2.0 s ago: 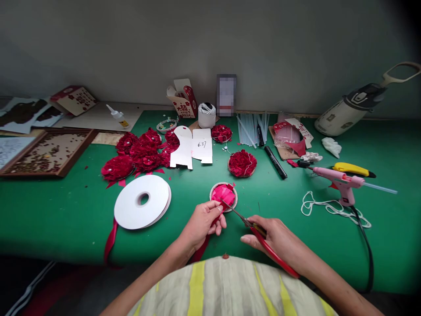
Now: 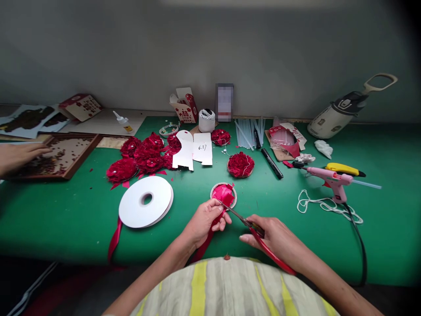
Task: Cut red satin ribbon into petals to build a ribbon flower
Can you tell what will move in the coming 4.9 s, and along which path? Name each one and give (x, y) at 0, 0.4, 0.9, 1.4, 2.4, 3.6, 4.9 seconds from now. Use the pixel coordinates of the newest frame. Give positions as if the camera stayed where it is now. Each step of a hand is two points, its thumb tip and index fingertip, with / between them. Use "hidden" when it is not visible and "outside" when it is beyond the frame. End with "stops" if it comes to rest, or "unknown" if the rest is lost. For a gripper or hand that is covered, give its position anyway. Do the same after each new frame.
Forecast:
red-handled scissors: (256, 234) (255, 229) (264, 232) (246, 208) (261, 235) (265, 233) (266, 221)
red satin ribbon: (213, 222) (214, 218) (203, 217) (219, 237) (215, 223) (208, 226) (212, 223)
left hand: (226, 205)/(225, 209) (225, 203)/(222, 208) (209, 206)/(211, 205) (232, 218)/(235, 207) (227, 208)/(228, 215) (214, 209)/(220, 209) (222, 205)/(223, 215)
right hand: (243, 236)/(249, 233) (243, 230)/(247, 228) (250, 235)/(252, 232) (233, 214)/(232, 199) (246, 240)/(247, 232) (252, 237)/(251, 230) (249, 221)/(250, 212)

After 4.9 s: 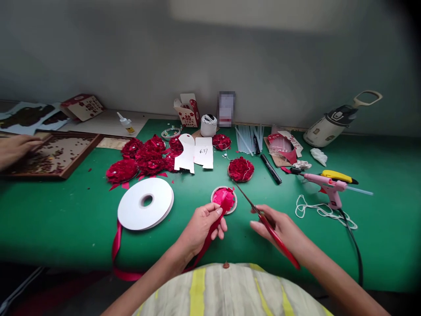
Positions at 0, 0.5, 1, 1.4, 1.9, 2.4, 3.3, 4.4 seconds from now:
red-handled scissors: (266, 224) (259, 234) (259, 232) (255, 229) (269, 229) (244, 205) (257, 234) (262, 233)
red satin ribbon: (214, 226) (216, 224) (216, 220) (214, 219) (215, 232) (218, 235) (214, 224) (206, 231)
left hand: (224, 208)/(225, 217) (224, 208)/(227, 216) (225, 205)/(228, 213) (222, 206)/(222, 213) (222, 215)/(225, 216) (228, 219)/(229, 225) (224, 207)/(226, 213) (216, 212)/(219, 210)
right hand: (250, 223)/(251, 215) (244, 238)/(245, 232) (244, 236)/(248, 233) (244, 230)/(250, 230) (250, 232)/(249, 222) (233, 209)/(233, 194) (244, 239)/(246, 234) (250, 237)/(250, 233)

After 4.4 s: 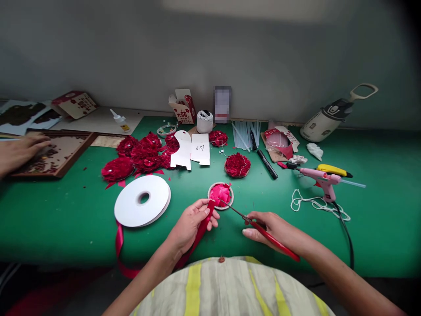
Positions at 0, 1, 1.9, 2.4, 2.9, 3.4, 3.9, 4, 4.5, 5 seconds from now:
red-handled scissors: (257, 227) (270, 228) (254, 227) (251, 222) (247, 202) (243, 199) (251, 228) (250, 227) (252, 226) (259, 219)
red satin ribbon: (203, 226) (209, 220) (210, 220) (209, 215) (217, 220) (210, 222) (209, 221) (208, 221) (209, 218) (203, 222)
left hand: (212, 207)/(215, 205) (218, 206)/(220, 211) (219, 204)/(225, 206) (217, 200)/(220, 208) (226, 209)/(230, 217) (220, 206)/(222, 213) (220, 202)/(223, 210) (220, 202)/(223, 210) (221, 201)/(223, 207) (212, 207)/(217, 208)
right hand: (245, 231)/(246, 228) (255, 229)/(254, 225) (240, 230)/(242, 228) (239, 225)/(243, 226) (235, 211)/(234, 197) (232, 202)/(233, 194) (238, 232)/(239, 227) (238, 232)/(239, 226) (238, 229)/(241, 227) (241, 218)/(242, 214)

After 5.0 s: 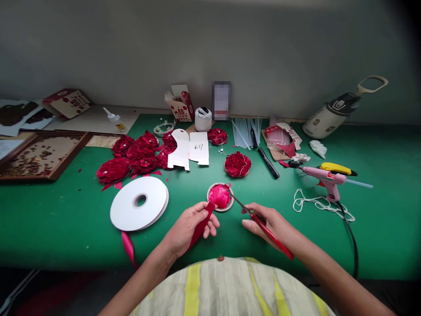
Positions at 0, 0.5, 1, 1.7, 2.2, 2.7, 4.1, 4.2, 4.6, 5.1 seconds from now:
red-handled scissors: (260, 223) (241, 203) (258, 238) (256, 234) (249, 225) (258, 226) (253, 234) (253, 233) (252, 232) (252, 228)
red satin ribbon: (201, 226) (218, 222) (208, 223) (210, 225) (207, 220) (200, 226) (210, 224) (210, 223) (210, 221) (200, 221)
left hand: (211, 210)/(216, 212) (224, 218)/(228, 223) (217, 206)/(222, 213) (222, 209)/(226, 215) (217, 205)/(222, 212) (210, 210)/(216, 209) (222, 208)/(225, 215) (222, 208)/(225, 215) (222, 206)/(223, 213) (211, 207)/(214, 214)
right hand: (241, 222)/(241, 217) (228, 208)/(228, 194) (246, 242)/(246, 237) (240, 240)/(241, 232) (235, 228)/(241, 229) (242, 230)/(242, 224) (239, 240)/(240, 232) (239, 239)/(240, 232) (239, 237)/(241, 232) (241, 234)/(244, 232)

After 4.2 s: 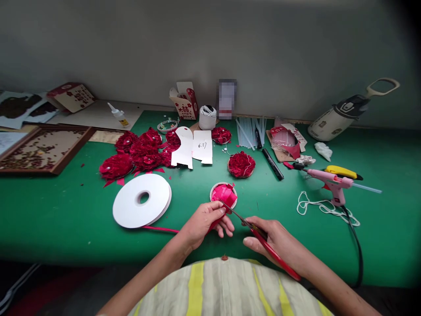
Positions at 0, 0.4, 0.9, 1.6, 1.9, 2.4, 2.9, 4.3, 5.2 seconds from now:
red-handled scissors: (258, 235) (257, 233) (257, 229) (247, 213) (261, 224) (259, 241) (257, 231) (258, 208) (259, 232)
red satin ribbon: (214, 223) (214, 220) (204, 221) (225, 228) (211, 228) (219, 220) (219, 215) (212, 223) (218, 214)
white ribbon spool: (142, 199) (142, 199) (142, 199) (144, 201) (146, 200) (146, 200) (146, 200) (149, 202) (155, 201)
left hand: (227, 208)/(229, 215) (226, 206)/(228, 214) (215, 206)/(218, 214) (229, 229)/(232, 234) (222, 213)/(226, 222) (230, 208)/(230, 217) (230, 203)/(230, 211) (221, 214)/(223, 223) (227, 201)/(229, 210)
right hand: (244, 241)/(244, 233) (243, 238)/(245, 234) (246, 236)/(248, 233) (232, 221)/(231, 202) (245, 224)/(244, 213) (243, 244)/(243, 236) (243, 233)/(246, 234) (243, 208)/(242, 199) (243, 232)/(243, 232)

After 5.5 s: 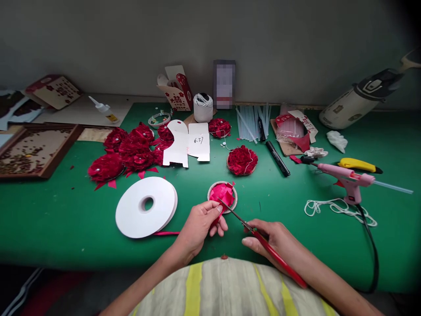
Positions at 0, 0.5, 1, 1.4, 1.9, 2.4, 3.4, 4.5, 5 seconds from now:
red-handled scissors: (261, 239) (262, 235) (241, 215) (242, 211) (266, 260) (260, 244) (263, 241) (212, 226) (246, 260)
red satin ribbon: (216, 218) (207, 222) (221, 230) (221, 220) (210, 223) (214, 222) (203, 222) outside hidden
white ribbon spool: (147, 205) (147, 205) (147, 205) (145, 208) (148, 208) (148, 208) (148, 208) (142, 219) (127, 245)
left hand: (224, 205)/(225, 214) (216, 210)/(219, 211) (227, 227)/(226, 226) (219, 229)/(222, 241) (219, 212)/(223, 221) (224, 212)/(226, 223) (209, 214)/(214, 217) (25, 263)/(51, 233) unknown
right hand: (243, 241)/(246, 240) (250, 238)/(253, 246) (229, 227)/(228, 205) (229, 217)/(230, 199) (251, 265)/(253, 257) (243, 246)/(245, 241) (251, 247)/(253, 246) (184, 244)/(190, 212) (223, 273)/(221, 243)

